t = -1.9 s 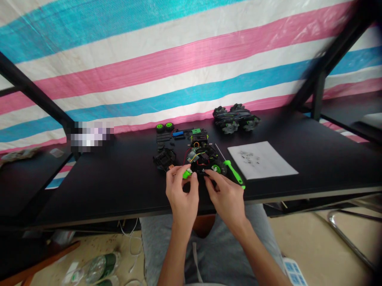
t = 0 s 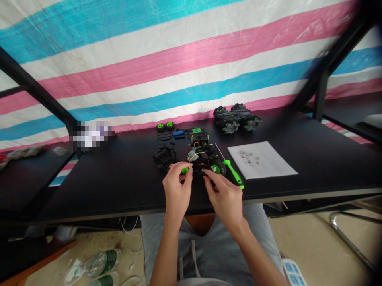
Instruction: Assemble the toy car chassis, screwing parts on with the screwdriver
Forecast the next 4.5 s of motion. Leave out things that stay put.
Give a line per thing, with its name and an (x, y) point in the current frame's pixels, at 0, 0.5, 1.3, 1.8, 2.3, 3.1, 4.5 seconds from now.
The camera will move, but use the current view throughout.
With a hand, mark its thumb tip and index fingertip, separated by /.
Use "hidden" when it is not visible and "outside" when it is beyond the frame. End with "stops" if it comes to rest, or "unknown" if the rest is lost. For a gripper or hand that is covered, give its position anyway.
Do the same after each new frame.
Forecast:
left hand: (190, 169)/(194, 167) (191, 172)/(198, 167) (191, 174)/(196, 166) (183, 175)/(190, 169) (183, 176)/(189, 171) (174, 181)/(182, 174) (160, 152)/(161, 149)

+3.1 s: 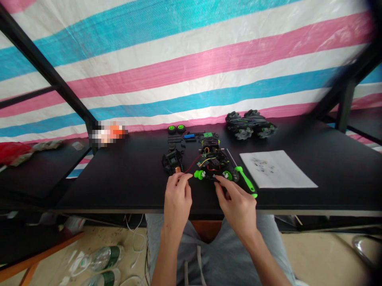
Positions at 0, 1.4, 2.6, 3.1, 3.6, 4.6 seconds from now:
small black plastic link bar: (175, 148) (171, 147) (211, 170) stops
left hand: (184, 182)/(193, 176) (171, 153)/(171, 150) (202, 174)/(208, 172) (204, 173)/(209, 171) (203, 173)/(211, 170) (202, 170)/(210, 171)

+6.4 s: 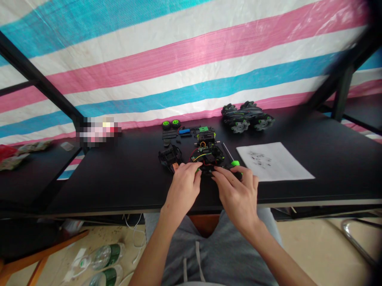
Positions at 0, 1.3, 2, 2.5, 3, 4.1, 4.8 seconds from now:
left hand: (199, 171)/(205, 165) (201, 177)/(204, 170) (202, 176)/(207, 169) (201, 175)/(208, 168) (197, 176)/(201, 167) (191, 176)/(190, 168) (192, 163)/(192, 149)

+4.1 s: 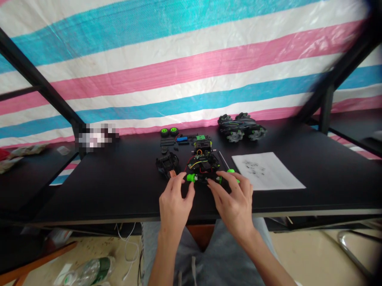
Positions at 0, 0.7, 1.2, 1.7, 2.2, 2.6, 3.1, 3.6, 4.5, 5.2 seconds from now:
black motor cover with yellow wire: (196, 163) (196, 163) (200, 161) (200, 162) (201, 160) (205, 160) stops
left hand: (188, 183)/(187, 175) (190, 170)/(189, 157) (198, 167)/(199, 159) (201, 163)/(204, 158) (200, 161)/(201, 152) (202, 159)/(202, 160) (199, 160)/(201, 170) (208, 162)/(206, 164) (210, 159)/(208, 160) (208, 162)/(210, 161)

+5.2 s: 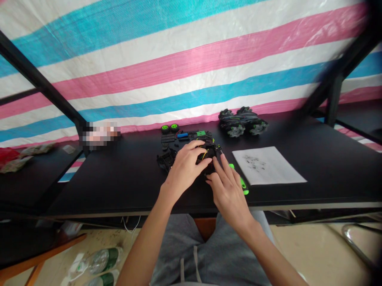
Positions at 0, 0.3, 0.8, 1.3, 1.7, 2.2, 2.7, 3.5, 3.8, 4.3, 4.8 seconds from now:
black motor cover with yellow wire: (207, 156) (207, 157) (206, 158) (207, 159) (207, 160) (208, 162) stops
left hand: (208, 158)/(210, 157) (206, 162)/(207, 162) (208, 165)/(209, 162) (210, 167)/(210, 165) (205, 169)/(208, 172) (203, 174)/(210, 166) (202, 170)/(207, 164) (205, 171)/(205, 165) (204, 170)/(203, 167) (201, 172)/(205, 169) (200, 178)/(205, 163)

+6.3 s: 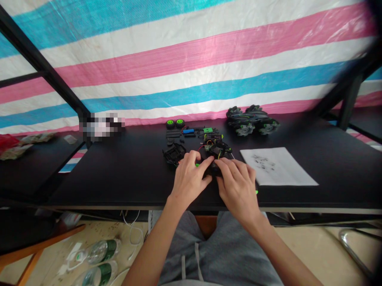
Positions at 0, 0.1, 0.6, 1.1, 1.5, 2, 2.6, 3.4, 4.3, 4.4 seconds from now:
left hand: (205, 173)/(212, 158) (205, 173)/(212, 157) (205, 173)/(212, 157) (204, 172)/(211, 158) (203, 172)/(209, 159) (199, 171)/(206, 167) (199, 172)/(207, 168) (201, 174)/(212, 161) stops
right hand: (221, 174)/(214, 162) (221, 174)/(213, 163) (220, 173)/(215, 161) (221, 174)/(215, 161) (221, 173)/(217, 165) (221, 174)/(216, 166) (218, 175)/(212, 170) (218, 176)/(211, 169) (225, 151)/(222, 145) (224, 151)/(221, 146)

